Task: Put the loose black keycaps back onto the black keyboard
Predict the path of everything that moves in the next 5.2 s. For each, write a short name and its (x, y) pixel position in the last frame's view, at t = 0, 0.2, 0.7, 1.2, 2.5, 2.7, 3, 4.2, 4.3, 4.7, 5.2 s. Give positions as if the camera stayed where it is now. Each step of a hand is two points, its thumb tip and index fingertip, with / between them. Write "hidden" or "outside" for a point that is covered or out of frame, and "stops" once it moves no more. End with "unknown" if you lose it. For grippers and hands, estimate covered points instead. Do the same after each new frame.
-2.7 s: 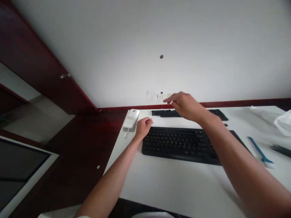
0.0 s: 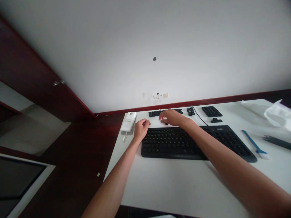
right hand: (164, 120)/(161, 120) (168, 119)/(166, 120) (169, 123)/(166, 125) (170, 123)/(166, 122) (162, 140)/(158, 141) (162, 140)/(159, 141) (162, 140)/(158, 141) (160, 142)/(158, 140) (159, 143)/(157, 137) (161, 141)/(158, 136) (160, 131)/(159, 130)

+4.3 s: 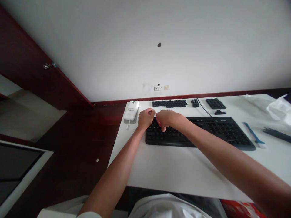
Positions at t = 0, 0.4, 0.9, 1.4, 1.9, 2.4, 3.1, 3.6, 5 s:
left hand: (154, 111)/(153, 117) (154, 111)/(154, 116) (154, 111)/(155, 115) (154, 111)/(155, 116) (154, 110)/(155, 113) (161, 110)/(160, 113) (158, 108)/(157, 112) (159, 108)/(158, 113) (155, 110)/(156, 111)
right hand: (164, 132)/(161, 127) (166, 130)/(162, 126) (165, 121)/(164, 120) (168, 112)/(168, 109) (168, 110)/(162, 107) (167, 110)/(161, 110) (162, 109)/(157, 108) (163, 109)/(158, 106) (169, 122)/(165, 121)

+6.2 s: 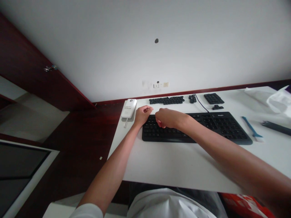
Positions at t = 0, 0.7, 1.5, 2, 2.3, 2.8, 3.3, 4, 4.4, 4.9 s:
left hand: (152, 108)/(153, 111) (153, 109)/(154, 112) (153, 109)/(154, 112) (153, 110)/(153, 112) (153, 110)/(153, 112) (153, 110)/(153, 112) (153, 110)/(153, 113) (155, 113)/(156, 115) (155, 113)/(156, 116) (160, 127)/(161, 122)
right hand: (167, 124)/(162, 128) (164, 128)/(160, 121) (164, 128)/(160, 121) (164, 129)/(159, 121) (164, 129)/(159, 122) (163, 127)/(170, 123) (165, 125)/(175, 127) (162, 153)/(169, 155) (161, 182)/(169, 178) (164, 182)/(172, 176)

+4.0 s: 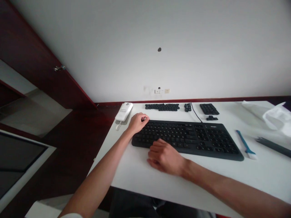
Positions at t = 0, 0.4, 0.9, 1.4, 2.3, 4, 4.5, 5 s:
left hand: (148, 118)/(149, 121) (148, 118)/(149, 121) (151, 133)/(152, 128) (148, 146)/(152, 135) (155, 142)/(153, 134) (158, 147)/(149, 156) (159, 143)/(150, 153) (158, 140)/(153, 152)
right hand: (148, 160)/(155, 162) (143, 191)/(151, 187) (146, 190)/(155, 185) (146, 192)/(155, 187) (138, 185)/(145, 182) (138, 192)/(147, 194) (138, 189)/(149, 188) (140, 177)/(151, 177)

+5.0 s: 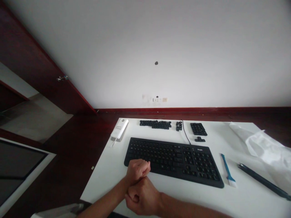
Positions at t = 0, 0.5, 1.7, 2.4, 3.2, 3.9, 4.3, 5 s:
left hand: (148, 162)/(142, 174) (148, 164)/(144, 175) (133, 169)/(136, 157) (128, 183)/(131, 166) (130, 180)/(126, 162) (134, 133)/(135, 134) (133, 134)/(134, 133) (134, 135)/(135, 134)
right hand: (129, 200)/(139, 201) (129, 193)/(136, 203) (170, 173)/(175, 183) (163, 173)/(169, 158) (163, 172)/(168, 159) (162, 151)/(160, 146) (157, 128)/(153, 123) (154, 130)/(152, 126)

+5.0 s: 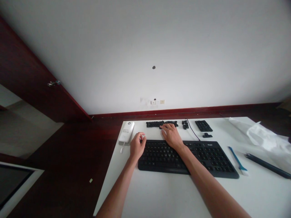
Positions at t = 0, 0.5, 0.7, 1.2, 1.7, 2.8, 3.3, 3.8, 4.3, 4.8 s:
black keycap: hidden hidden (164, 133) (162, 140) (161, 148) (162, 155) (162, 156) hidden hidden hidden
right hand: (163, 130)/(160, 126) (162, 132)/(160, 129) (163, 133)/(160, 132) (162, 135)/(157, 131) (162, 148)/(159, 145) (165, 155)/(162, 154) (164, 155)/(160, 156) (163, 156)/(160, 159) (166, 162)/(160, 159) (167, 146)/(162, 144)

